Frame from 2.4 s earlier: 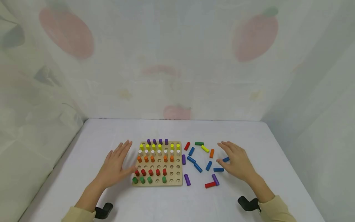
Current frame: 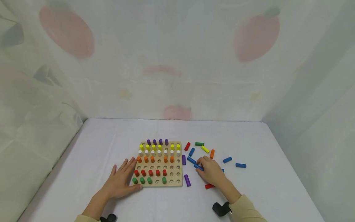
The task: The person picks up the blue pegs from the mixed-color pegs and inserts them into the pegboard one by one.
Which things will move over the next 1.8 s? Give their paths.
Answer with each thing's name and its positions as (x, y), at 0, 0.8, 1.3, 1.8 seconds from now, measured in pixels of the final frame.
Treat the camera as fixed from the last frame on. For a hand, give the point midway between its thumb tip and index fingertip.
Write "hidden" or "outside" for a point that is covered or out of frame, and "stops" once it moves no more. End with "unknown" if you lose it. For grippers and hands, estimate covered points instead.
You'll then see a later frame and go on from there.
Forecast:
blue peg: (199, 167) (197, 163) (182, 156) (165, 155)
right hand: (193, 168) (189, 164) (176, 157) (159, 156)

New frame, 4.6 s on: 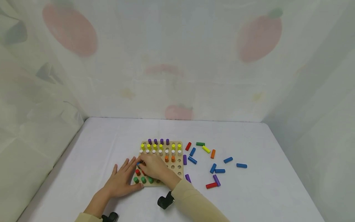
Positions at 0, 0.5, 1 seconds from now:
right hand: (133, 164) (135, 162) (146, 159)

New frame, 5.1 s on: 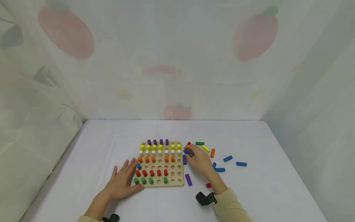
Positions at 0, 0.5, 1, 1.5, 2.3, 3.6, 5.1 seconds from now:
blue peg: (188, 153) (183, 150) (175, 151) (167, 153) (155, 158) (146, 163) (145, 166)
right hand: (181, 153) (177, 151) (169, 153) (160, 154) (148, 159) (140, 165) (142, 162)

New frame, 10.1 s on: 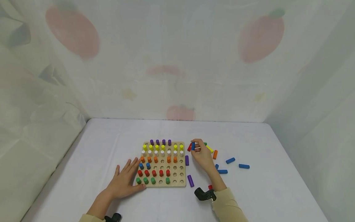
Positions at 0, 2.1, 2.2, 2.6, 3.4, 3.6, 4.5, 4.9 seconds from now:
blue peg: (193, 146) hidden (159, 159) (157, 162) (156, 164) stops

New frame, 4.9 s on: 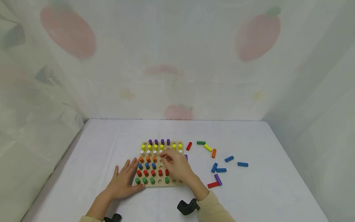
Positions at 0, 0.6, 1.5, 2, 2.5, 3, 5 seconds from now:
blue peg: (214, 168) (214, 168) (214, 168) (214, 168) (214, 168) (214, 167) (202, 156)
right hand: (156, 159) (174, 156) (207, 156) (211, 162) (211, 167) (210, 168) (196, 157)

